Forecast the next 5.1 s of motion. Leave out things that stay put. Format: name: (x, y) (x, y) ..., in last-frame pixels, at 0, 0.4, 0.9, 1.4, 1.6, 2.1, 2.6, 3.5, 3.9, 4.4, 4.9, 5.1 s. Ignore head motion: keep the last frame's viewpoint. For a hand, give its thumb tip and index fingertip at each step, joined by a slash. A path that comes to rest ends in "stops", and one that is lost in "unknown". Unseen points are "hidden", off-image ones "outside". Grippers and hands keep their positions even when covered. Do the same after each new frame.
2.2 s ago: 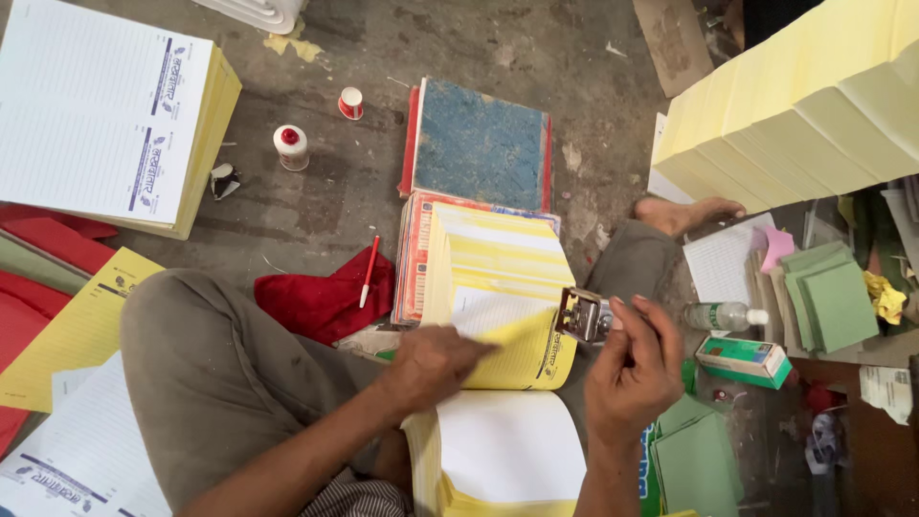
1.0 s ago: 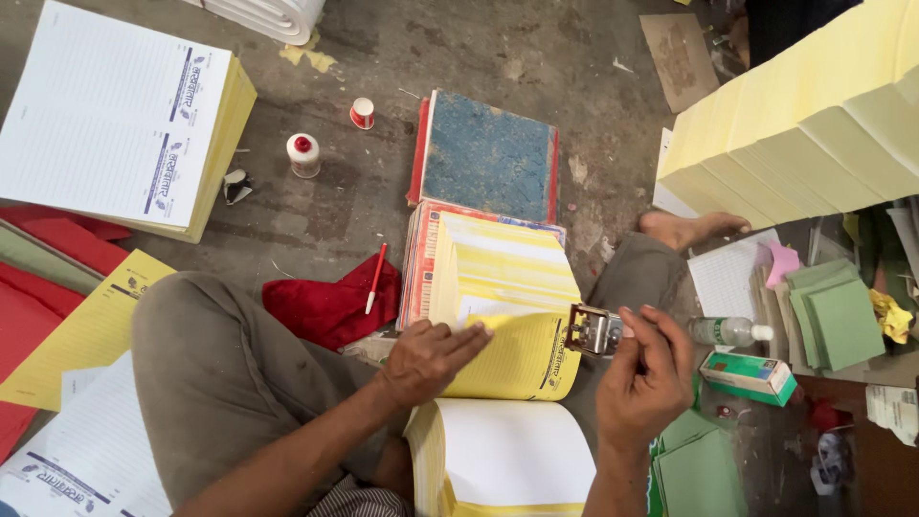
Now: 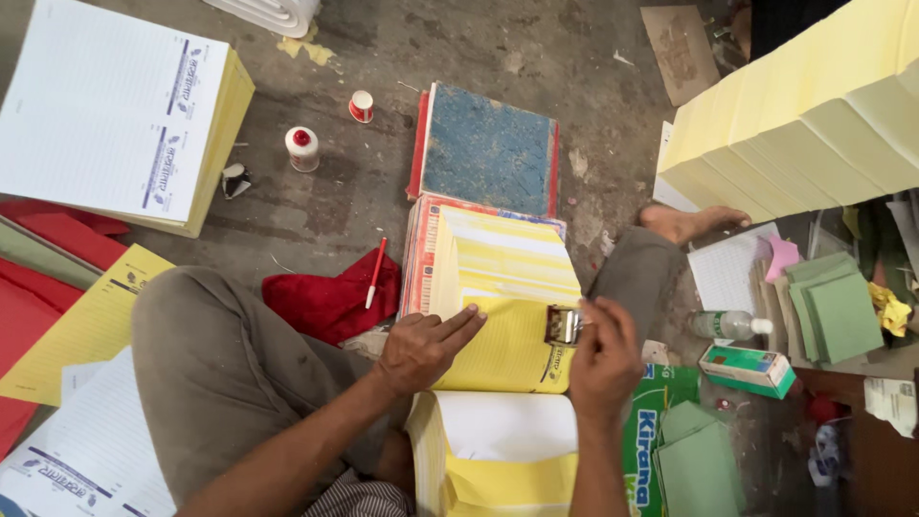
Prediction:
metal numbering stamp: (570, 326) (562, 330) (563, 330) (558, 328) (582, 314) (582, 311) (577, 309) (579, 309) (574, 310) (606, 330) (605, 326) (600, 321)
left hand: (460, 334)/(483, 312) (470, 336)/(482, 308) (462, 337)/(484, 308) (456, 326)/(480, 304) (477, 378)/(498, 369) (477, 393)/(505, 369) (475, 413)/(506, 390) (473, 360)/(495, 349) (454, 318)/(473, 299) (460, 337)/(477, 322) (465, 421)/(496, 406) (470, 365)/(484, 334)
right hand: (593, 314)/(586, 294) (586, 318)/(580, 296) (589, 316)/(580, 295) (586, 317)/(576, 294) (616, 322)/(611, 303) (616, 315)/(612, 298) (608, 316)/(603, 297) (613, 315)/(607, 297) (603, 312)/(595, 292) (642, 321)/(641, 306) (637, 314)/(639, 297) (627, 309)/(627, 290)

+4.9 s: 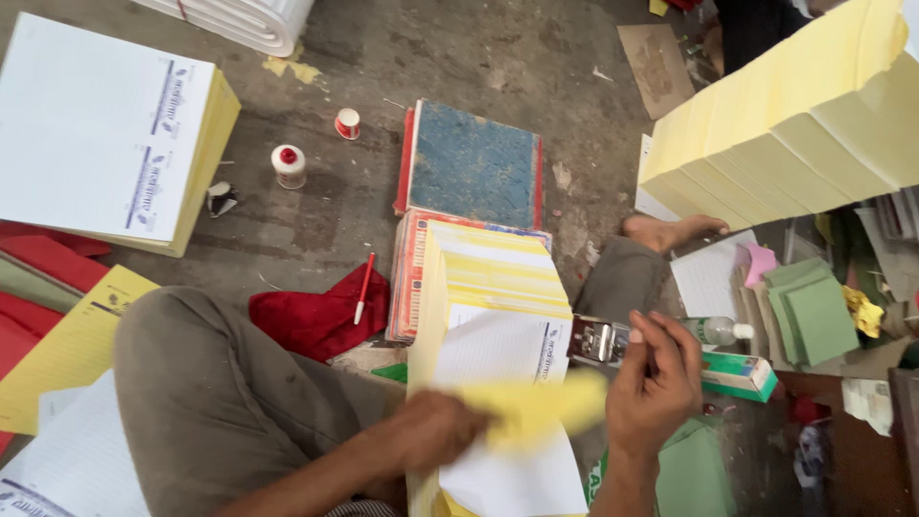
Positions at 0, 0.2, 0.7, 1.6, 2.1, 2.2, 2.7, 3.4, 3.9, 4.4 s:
metal numbering stamp: (605, 342) (600, 337) (613, 331) (575, 325) (578, 328) (571, 339) (563, 345) (587, 337) (592, 340) (593, 342)
left hand: (467, 437)/(498, 422) (473, 381)/(486, 350) (454, 347)/(479, 328) (480, 428)/(511, 373) (476, 433)/(510, 410) (477, 389)/(498, 354) (465, 364)/(483, 332) (467, 352)/(486, 336) (466, 362)/(494, 346) (475, 373)/(499, 356)
right hand: (636, 330)/(637, 313) (626, 325)/(626, 307) (647, 336)/(646, 319) (607, 327)/(604, 304) (608, 326)/(608, 307) (592, 325)/(591, 302) (589, 332)/(583, 308) (614, 340)/(611, 322) (624, 341)/(620, 320) (624, 344)/(621, 326)

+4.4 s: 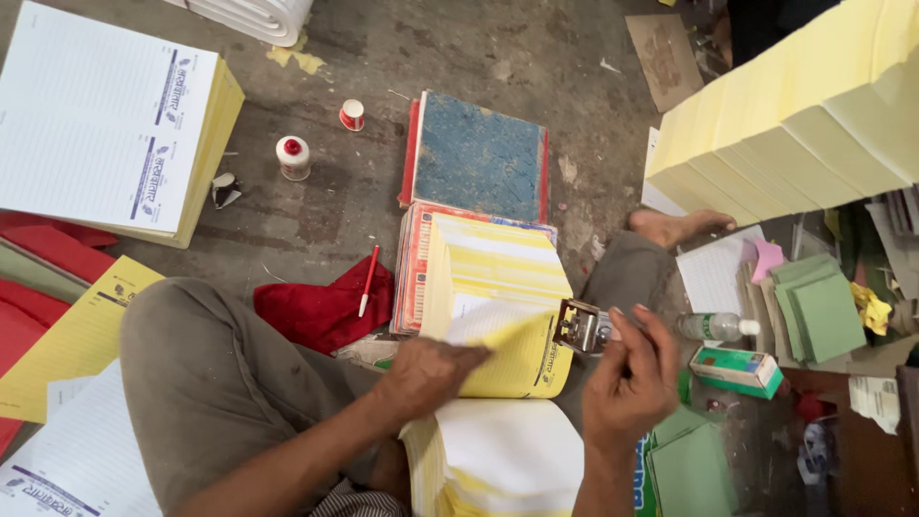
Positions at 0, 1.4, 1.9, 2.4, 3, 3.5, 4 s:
metal numbering stamp: (589, 329) (584, 325) (585, 328) (586, 320) (569, 320) stops
left hand: (471, 360)/(494, 343) (466, 337)/(488, 323) (466, 351)/(484, 332) (464, 360)/(489, 338) (486, 409)/(505, 372) (484, 422)/(513, 383) (482, 379)/(498, 345)
right hand: (620, 330)/(617, 312) (614, 328)/(609, 308) (614, 328)/(609, 309) (617, 324)/(615, 306) (601, 320)/(597, 298) stops

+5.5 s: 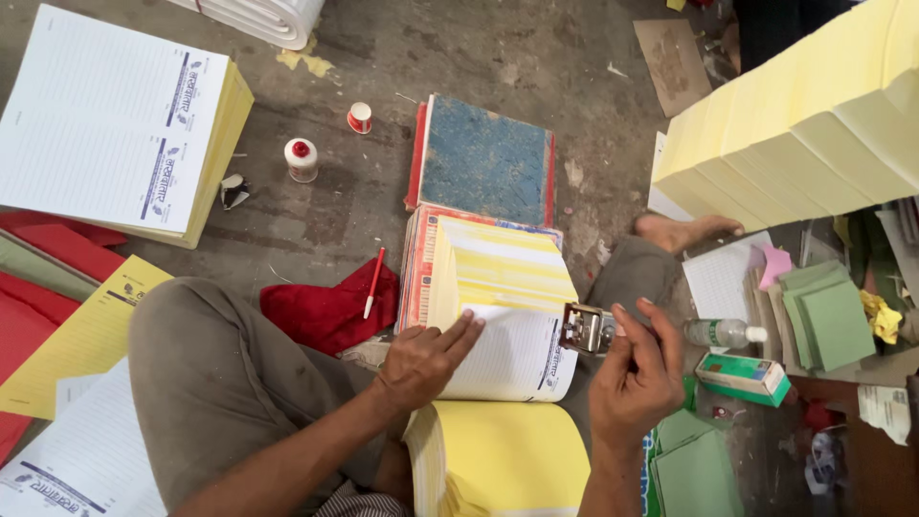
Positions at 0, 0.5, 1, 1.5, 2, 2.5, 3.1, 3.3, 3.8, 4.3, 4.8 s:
metal numbering stamp: (595, 330) (570, 333) (571, 325) (574, 325) (578, 322) (584, 325) (583, 318) (559, 333) (558, 334) (560, 331) (597, 329)
left hand: (452, 344)/(477, 319) (451, 342)/(477, 314) (455, 340)/(480, 313) (456, 338)/(483, 309) (452, 337)/(478, 309) (456, 340)/(481, 313) (477, 381)/(507, 363) (475, 346)/(487, 316) (471, 334)/(484, 305) (466, 336)/(486, 305) (489, 401)/(506, 367)
right hand: (625, 324)/(621, 303) (589, 320)/(586, 299) (596, 314)/(591, 293) (604, 322)/(597, 299) (606, 319)/(600, 300) (611, 325)/(608, 305) (618, 328)/(611, 308) (585, 322)/(577, 298) (585, 324)/(576, 302) (589, 322)/(580, 300) (625, 311)/(625, 292)

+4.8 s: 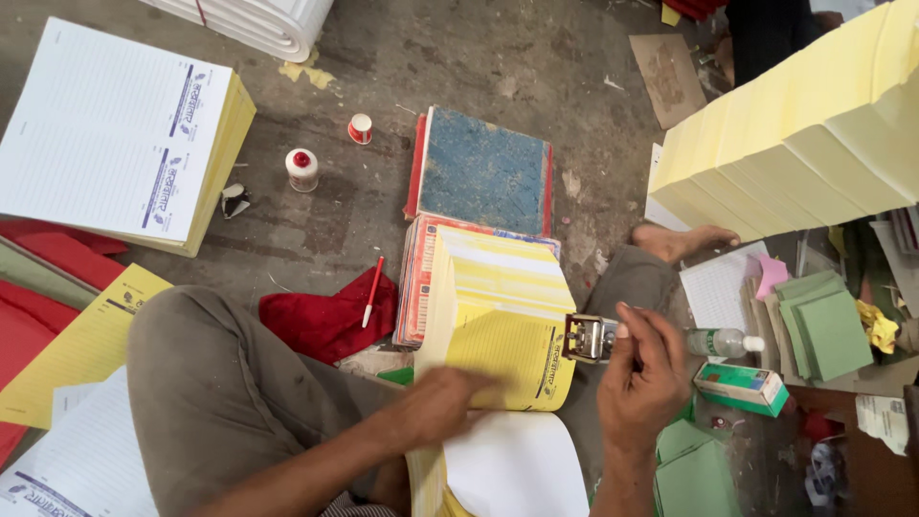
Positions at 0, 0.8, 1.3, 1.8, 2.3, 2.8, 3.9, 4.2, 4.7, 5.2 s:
metal numbering stamp: (596, 339) (562, 337) (565, 340) (558, 341) (558, 340) (556, 338) (582, 324) (555, 333) stops
left hand: (489, 411)/(507, 378) (464, 344)/(480, 318) (475, 354)/(491, 326) (458, 349)/(481, 321) (454, 352)/(480, 318) (458, 344)/(482, 318) (461, 349)/(482, 332) (463, 348)/(478, 316) (465, 343)/(474, 316) (450, 343)/(467, 314)
right hand: (623, 321)/(623, 303) (590, 324)/(586, 305) (586, 327)/(581, 305) (585, 331)/(577, 308) (587, 330)/(581, 308) (584, 328)/(580, 303) (616, 330)/(609, 310) (584, 322)/(576, 299) stops

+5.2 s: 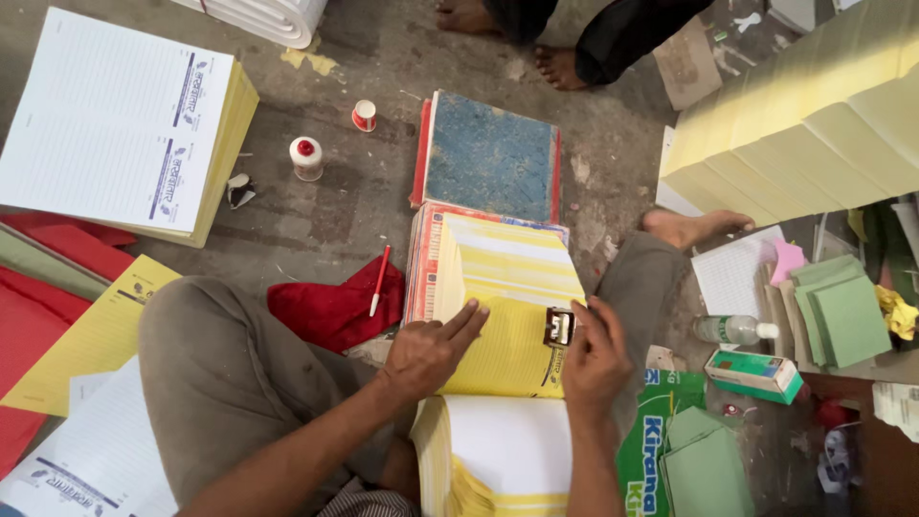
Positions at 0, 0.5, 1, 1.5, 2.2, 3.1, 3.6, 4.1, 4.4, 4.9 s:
metal numbering stamp: (564, 327) (566, 327) (570, 329) (572, 330) (578, 312) (585, 323) (575, 318) (573, 319) (587, 319) (591, 318)
left hand: (461, 338)/(478, 309) (458, 335)/(483, 308) (456, 339)/(484, 313) (458, 340)/(484, 312) (480, 416)/(516, 383) (480, 388)/(496, 344) (490, 391)/(507, 349) (494, 411)/(516, 371) (471, 338)/(490, 321) (468, 353)/(499, 330)
right hand: (590, 317)/(585, 294) (592, 316)/(584, 291) (596, 316)/(587, 291) (595, 317)/(589, 295) (611, 318)/(607, 297) (613, 312)/(611, 293) (605, 313)/(604, 293) (604, 312)/(604, 290) (616, 318)/(613, 299) (624, 317)/(622, 297)

